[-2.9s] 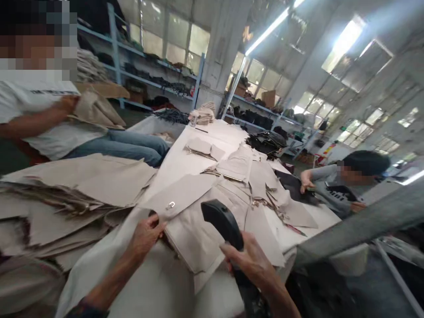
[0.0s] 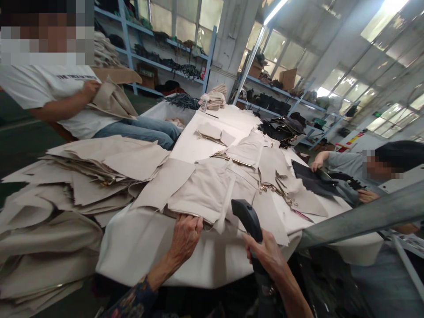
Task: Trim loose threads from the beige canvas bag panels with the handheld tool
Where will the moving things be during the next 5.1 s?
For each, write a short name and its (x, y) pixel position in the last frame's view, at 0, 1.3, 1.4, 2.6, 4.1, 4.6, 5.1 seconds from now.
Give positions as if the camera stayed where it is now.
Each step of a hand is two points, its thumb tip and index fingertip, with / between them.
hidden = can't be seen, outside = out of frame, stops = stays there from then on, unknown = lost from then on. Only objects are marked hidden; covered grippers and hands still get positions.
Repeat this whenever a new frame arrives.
black handheld thread trimmer with hose: (250, 223) (250, 236) (250, 236) (169, 236) hidden hidden (240, 202)
beige canvas bag panel: (197, 193) (198, 188) (198, 187) (193, 188) (165, 143) (224, 124) (219, 129)
beige canvas bag panel: (255, 201) (255, 201) (255, 201) (255, 201) (255, 201) (255, 201) (236, 215)
left hand: (202, 218)/(201, 226) (202, 203)/(199, 206) (202, 201)/(198, 205) (140, 202)/(152, 198) (153, 93)/(145, 105) (227, 153)/(224, 156) (221, 192)/(231, 185)
right hand: (243, 235)/(247, 244) (245, 257)/(251, 270) (245, 257)/(251, 271) (166, 259)/(178, 244) unknown

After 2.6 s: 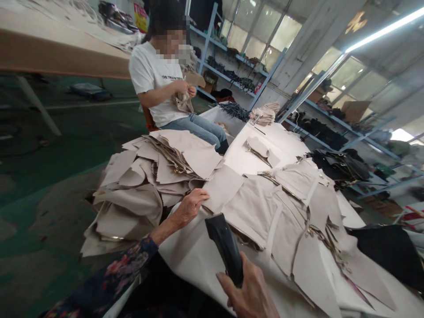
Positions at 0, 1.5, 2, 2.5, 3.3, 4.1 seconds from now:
black handheld thread trimmer with hose: (226, 247) hidden hidden (297, 243) (296, 227) (294, 220)
beige canvas bag panel: (244, 203) (231, 153) (285, 148) (278, 152) stops
beige canvas bag panel: (299, 247) (299, 247) (299, 247) (280, 252) (268, 252) (266, 248)
left hand: (203, 200)/(211, 200) (257, 116)/(241, 122) (285, 180)/(280, 181) (277, 222)/(289, 219) (267, 217)/(270, 204) (265, 220)/(272, 212)

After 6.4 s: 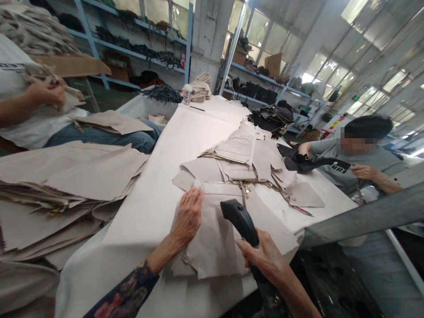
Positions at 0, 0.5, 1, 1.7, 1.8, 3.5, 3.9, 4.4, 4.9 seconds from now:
black handheld thread trimmer with hose: (242, 223) (265, 208) (266, 300) (199, 256) (207, 246) (251, 237) (219, 214) (279, 243) (275, 246)
beige canvas bag panel: (222, 231) (220, 229) (222, 230) (228, 232) (229, 233) (222, 234) (215, 250) (223, 250) (225, 252)
left hand: (196, 206)/(204, 191) (200, 207)/(201, 192) (169, 277)/(172, 277) (181, 276)/(188, 270) (181, 277)/(188, 272) (207, 184)/(204, 188) (196, 207)/(201, 212) (208, 217)/(206, 218) (211, 207)/(204, 216)
right hand: (238, 238)/(243, 245) (258, 226)/(264, 235) outside (196, 286)/(202, 281) (201, 273)/(208, 271) (247, 263)/(246, 261) (217, 233)/(221, 235) (274, 260)/(277, 273) (270, 262)/(272, 273)

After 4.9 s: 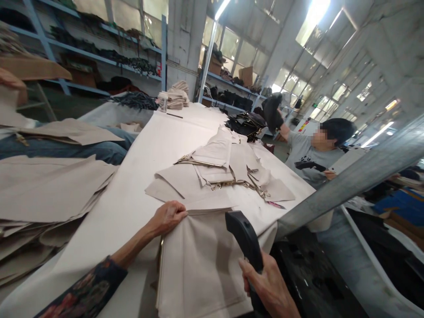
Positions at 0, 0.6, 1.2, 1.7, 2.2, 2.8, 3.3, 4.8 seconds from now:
black handheld thread trimmer with hose: (246, 238) (259, 214) (243, 191) (233, 228) (252, 217) (235, 230) (242, 236) (201, 243)
beige canvas bag panel: (202, 254) (203, 244) (200, 244) (201, 244) (200, 247) (203, 252) (201, 261) (180, 271)
left hand: (187, 212)/(180, 222) (184, 228)/(191, 225) (183, 227)/(190, 225) (183, 228)/(190, 226) (180, 228)/(187, 224) (186, 224)/(185, 228) (178, 226)/(175, 232) (168, 224)/(165, 232)
right hand: (241, 254)/(244, 265) (251, 224)/(255, 234) (237, 196)/(239, 205) (233, 243)/(241, 252) (246, 229)/(253, 242) (231, 241)/(237, 251) (239, 255)/(245, 265) (205, 270)/(208, 263)

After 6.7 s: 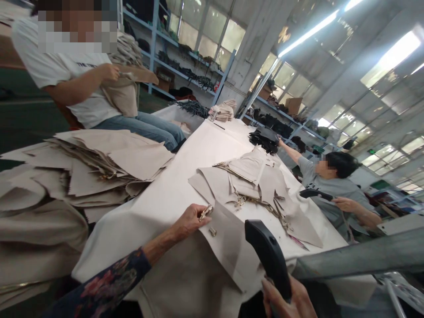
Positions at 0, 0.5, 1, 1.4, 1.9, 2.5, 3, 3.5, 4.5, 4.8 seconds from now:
black handheld thread trimmer with hose: hidden hidden (256, 278) (228, 251) (238, 256) (243, 208) (265, 211) (203, 221) (180, 210) (213, 201)
beige canvas bag panel: (209, 261) (212, 142) (196, 196) (197, 195) (196, 195) (193, 196) (200, 195) (201, 190) (197, 190) (195, 199)
left hand: (213, 217)/(209, 220) (261, 166)/(256, 160) (193, 239)/(207, 232) (190, 236)/(206, 231) (190, 235)/(206, 231) (190, 234)/(205, 230) (189, 222)/(197, 219) (172, 191)/(166, 196) (168, 189)/(161, 193) (175, 194)/(172, 196)

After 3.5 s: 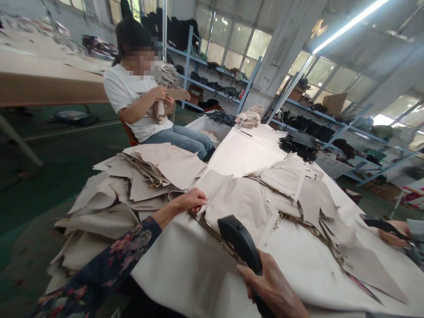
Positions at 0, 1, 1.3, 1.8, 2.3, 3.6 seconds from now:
black handheld thread trimmer with hose: (241, 242) (217, 226) (252, 222) (264, 214) (253, 185) (258, 202)
beige canvas bag panel: (235, 205) (231, 205) (230, 214) (232, 219) (227, 216) (231, 222)
left hand: (207, 204)/(202, 209) (204, 202)/(198, 205) (210, 207)/(207, 208) (233, 186)/(239, 182) (233, 187)/(241, 188) (218, 225)/(227, 223)
right hand: (240, 264)/(244, 266) (218, 247)/(220, 247) (247, 237)/(251, 246) (260, 229)/(263, 237) (248, 191)/(251, 199) (253, 211)/(260, 225)

